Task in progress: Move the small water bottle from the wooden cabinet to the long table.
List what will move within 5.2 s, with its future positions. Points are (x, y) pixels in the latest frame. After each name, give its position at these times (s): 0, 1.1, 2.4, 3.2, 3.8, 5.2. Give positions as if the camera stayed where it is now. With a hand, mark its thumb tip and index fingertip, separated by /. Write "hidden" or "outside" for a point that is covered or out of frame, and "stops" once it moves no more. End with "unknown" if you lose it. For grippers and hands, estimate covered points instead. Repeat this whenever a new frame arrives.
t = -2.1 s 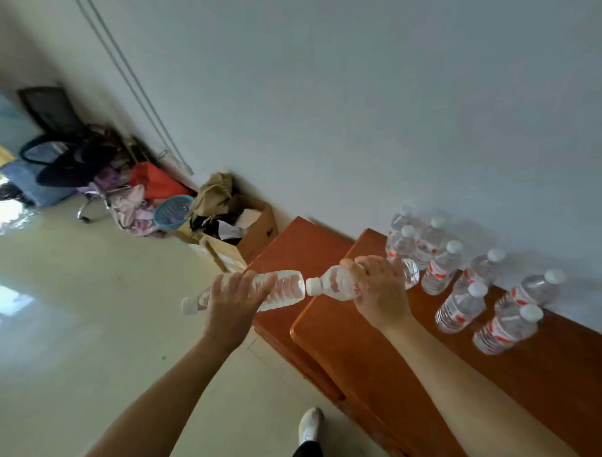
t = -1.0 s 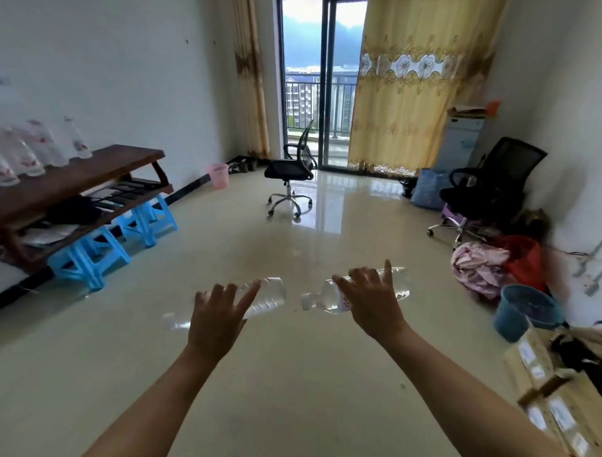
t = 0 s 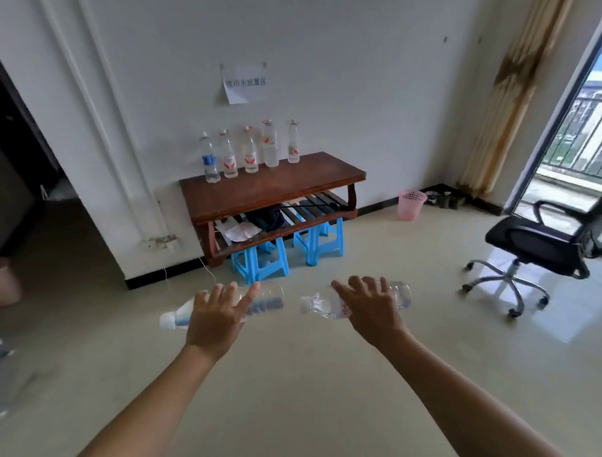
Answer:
small water bottle with red label: (224, 308) (228, 167) (216, 156) (220, 156) (224, 151) (228, 154)
small water bottle with red label: (357, 301) (283, 169) (243, 149) (244, 152) (244, 154) (247, 148)
left hand: (229, 338)/(248, 295) (224, 194)/(231, 179) (215, 173)/(217, 168) (224, 172)/(218, 171) (224, 163)/(231, 167) (207, 177)/(195, 185)
right hand: (366, 319)/(343, 291) (286, 184)/(277, 172) (239, 159)/(244, 153) (240, 161)/(247, 157) (241, 162)/(248, 159) (227, 170)/(228, 168)

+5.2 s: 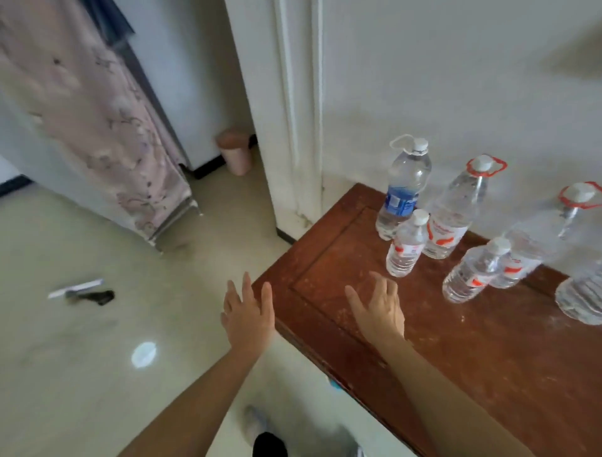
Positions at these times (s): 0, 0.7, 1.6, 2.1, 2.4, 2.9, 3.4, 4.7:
left hand: (269, 285)/(247, 275) outside unknown
right hand: (350, 287)/(373, 273) outside unknown

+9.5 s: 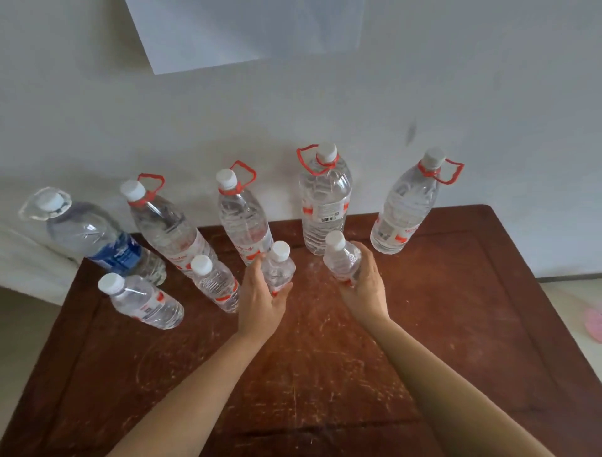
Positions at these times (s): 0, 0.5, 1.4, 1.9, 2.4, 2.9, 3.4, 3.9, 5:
small water bottle with red label: (276, 270) (265, 276) (259, 300) stops
small water bottle with red label: (343, 261) (330, 259) (322, 276) stops
left hand: (291, 280)/(262, 253) (282, 283)/(249, 257) outside unknown
right hand: (336, 281)/(352, 244) (314, 268)/(343, 241) (206, 456)/(204, 394) unknown

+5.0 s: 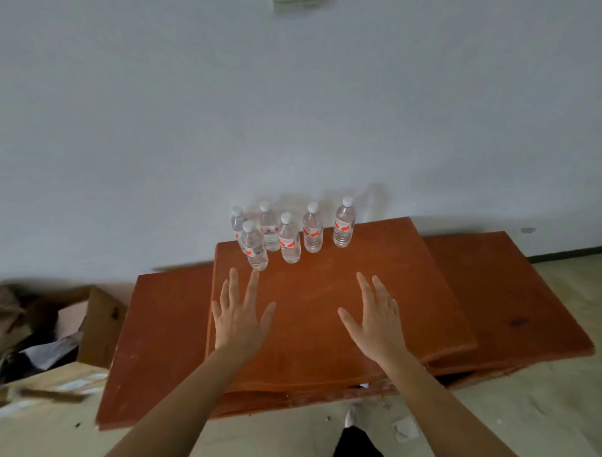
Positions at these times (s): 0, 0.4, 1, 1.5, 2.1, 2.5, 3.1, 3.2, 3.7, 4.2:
small water bottle with red label: (254, 246) (254, 246) (253, 245) (250, 261) (176, 267) outside hidden hidden hidden hidden
small water bottle with red label: (289, 238) (289, 238) (290, 236) (290, 247) (273, 233) (173, 335) hidden hidden hidden hidden
left hand: (274, 302)/(253, 269) (265, 258)/(228, 244) (260, 252)/(237, 236) (262, 263)/(235, 247) (180, 291)/(175, 243) outside unknown
right hand: (340, 304)/(363, 270) (298, 252)/(316, 225) (283, 247)/(300, 230) (280, 259)/(295, 236) (285, 245)/(268, 215) (201, 330)/(140, 334) unknown

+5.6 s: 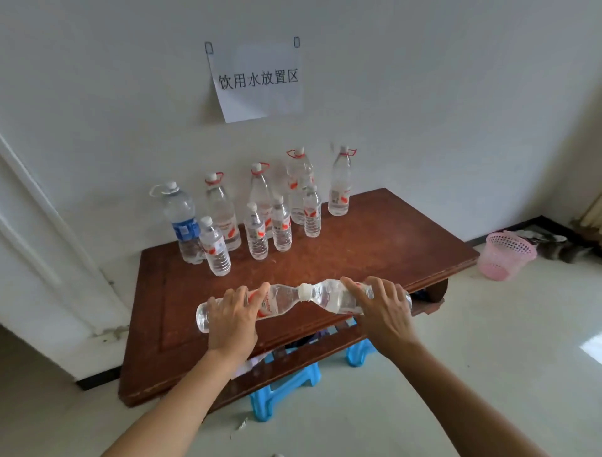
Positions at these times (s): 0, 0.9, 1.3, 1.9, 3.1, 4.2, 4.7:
small water bottle with red label: (250, 305) (317, 208) (341, 202) (341, 201) (328, 176) hidden hidden
small water bottle with red label: (355, 298) (362, 191) (359, 184) (372, 186) (356, 171) hidden hidden
left hand: (245, 338)/(262, 291) (327, 221)/(306, 207) (348, 215)/(329, 206) (349, 212)/(328, 204) (368, 201)/(369, 187) unknown
right hand: (355, 327)/(348, 281) (360, 214)/(367, 195) (354, 207)/(363, 191) (364, 208)/(375, 195) (417, 221)/(441, 210) unknown

